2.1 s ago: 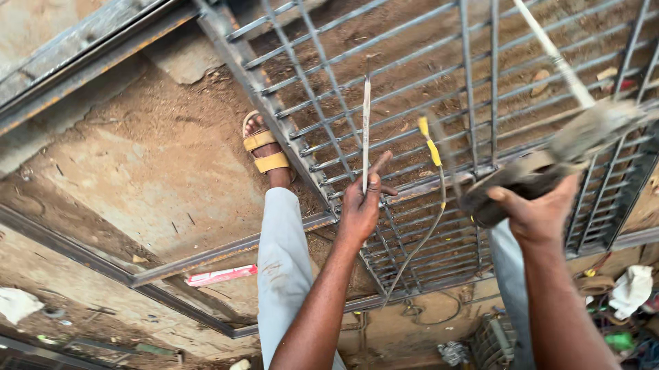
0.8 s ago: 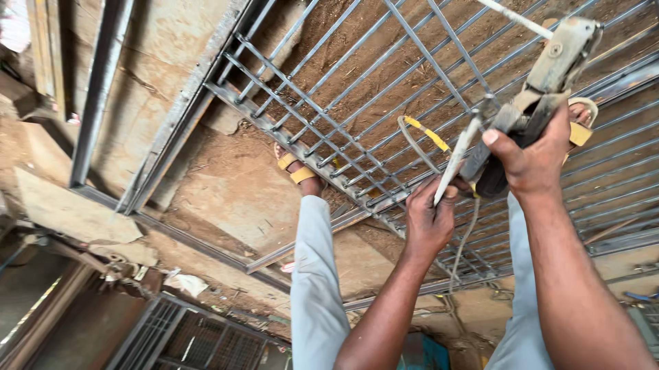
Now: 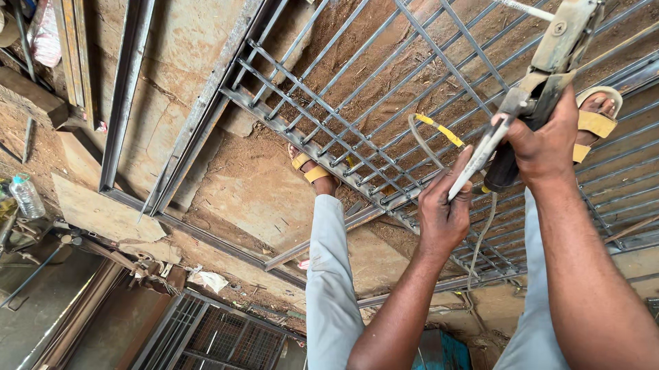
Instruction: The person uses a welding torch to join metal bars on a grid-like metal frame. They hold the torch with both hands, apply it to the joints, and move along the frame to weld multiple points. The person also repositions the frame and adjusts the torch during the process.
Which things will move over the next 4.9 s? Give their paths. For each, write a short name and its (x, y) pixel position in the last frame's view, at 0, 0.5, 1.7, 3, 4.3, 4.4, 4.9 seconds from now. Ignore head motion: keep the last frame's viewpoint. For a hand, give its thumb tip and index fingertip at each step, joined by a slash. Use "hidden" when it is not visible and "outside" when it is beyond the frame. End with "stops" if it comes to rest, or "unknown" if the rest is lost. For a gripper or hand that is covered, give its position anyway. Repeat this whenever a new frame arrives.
welding torch (electrode holder with rod and cable): (537, 95) (547, 88) (542, 85) (563, 80) (561, 75) stops
spare welding rods: (477, 159) (501, 152) (497, 146) (514, 146) (504, 140) stops
left hand: (473, 177)/(466, 147) (482, 174)/(475, 145) (480, 174)/(476, 141) (492, 171)/(488, 136) stops
right hand: (502, 120)/(530, 84) (515, 109)/(539, 75) (513, 108)/(538, 76) (536, 99)/(564, 67) (531, 95)/(556, 64) stops

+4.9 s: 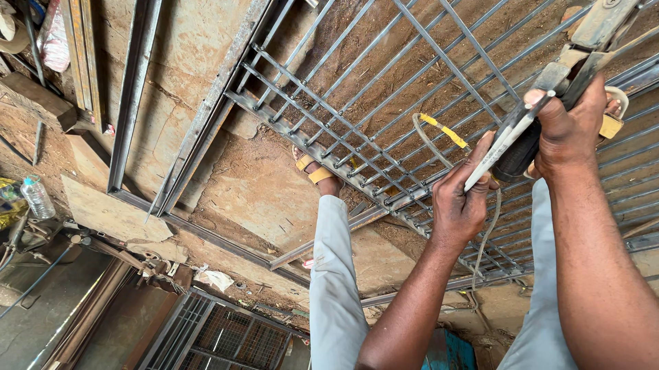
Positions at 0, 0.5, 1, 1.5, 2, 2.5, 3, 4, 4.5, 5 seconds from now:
welding torch (electrode holder with rod and cable): (562, 77) (562, 76) (560, 79) (570, 110) (447, 161) (389, 172) (390, 163) (387, 162) stops
spare welding rods: (506, 142) (505, 141) (504, 143) (538, 181) (398, 213) (369, 199) (368, 187) (369, 185) stops
left hand: (493, 170)/(486, 136) (494, 169)/(486, 137) (491, 169)/(484, 136) (500, 196)/(501, 160) (429, 206)/(432, 182) (403, 200)/(421, 182) (403, 192)/(422, 175) (401, 189)/(423, 175) stops
right hand: (533, 100)/(559, 68) (533, 100)/(558, 68) (536, 99)/(563, 64) (534, 136)/(567, 98) (434, 193)/(460, 151) (395, 198)/(397, 157) (396, 189)/(400, 149) stops

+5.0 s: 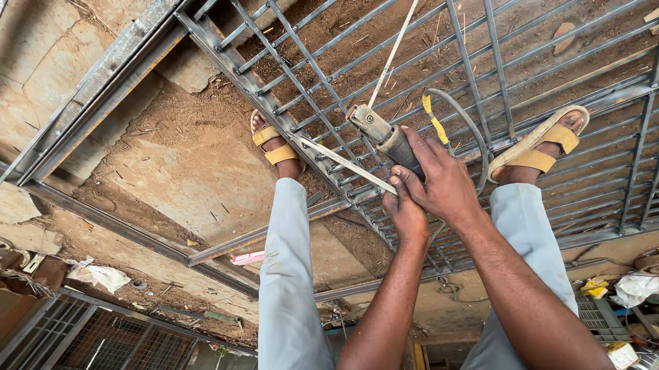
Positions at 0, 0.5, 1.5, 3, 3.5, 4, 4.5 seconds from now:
welding torch (electrode holder with rod and cable): (389, 140) (392, 144) (399, 166) (460, 146) (407, 161) stops
spare welding rods: (350, 166) (349, 173) (366, 191) (420, 190) (389, 185) (388, 180) (388, 179)
left hand: (392, 175)/(411, 166) (395, 179)/(409, 165) (401, 197)/(405, 176) (429, 196)/(434, 179) (404, 188)/(423, 188) (405, 185)/(420, 180) (405, 185)/(413, 176)
right hand: (394, 172)/(407, 125) (399, 174)/(411, 130) (399, 187)/(418, 164) (432, 176)/(449, 143) (406, 181)/(424, 161) (405, 180)/(422, 159) (403, 177)/(419, 155)

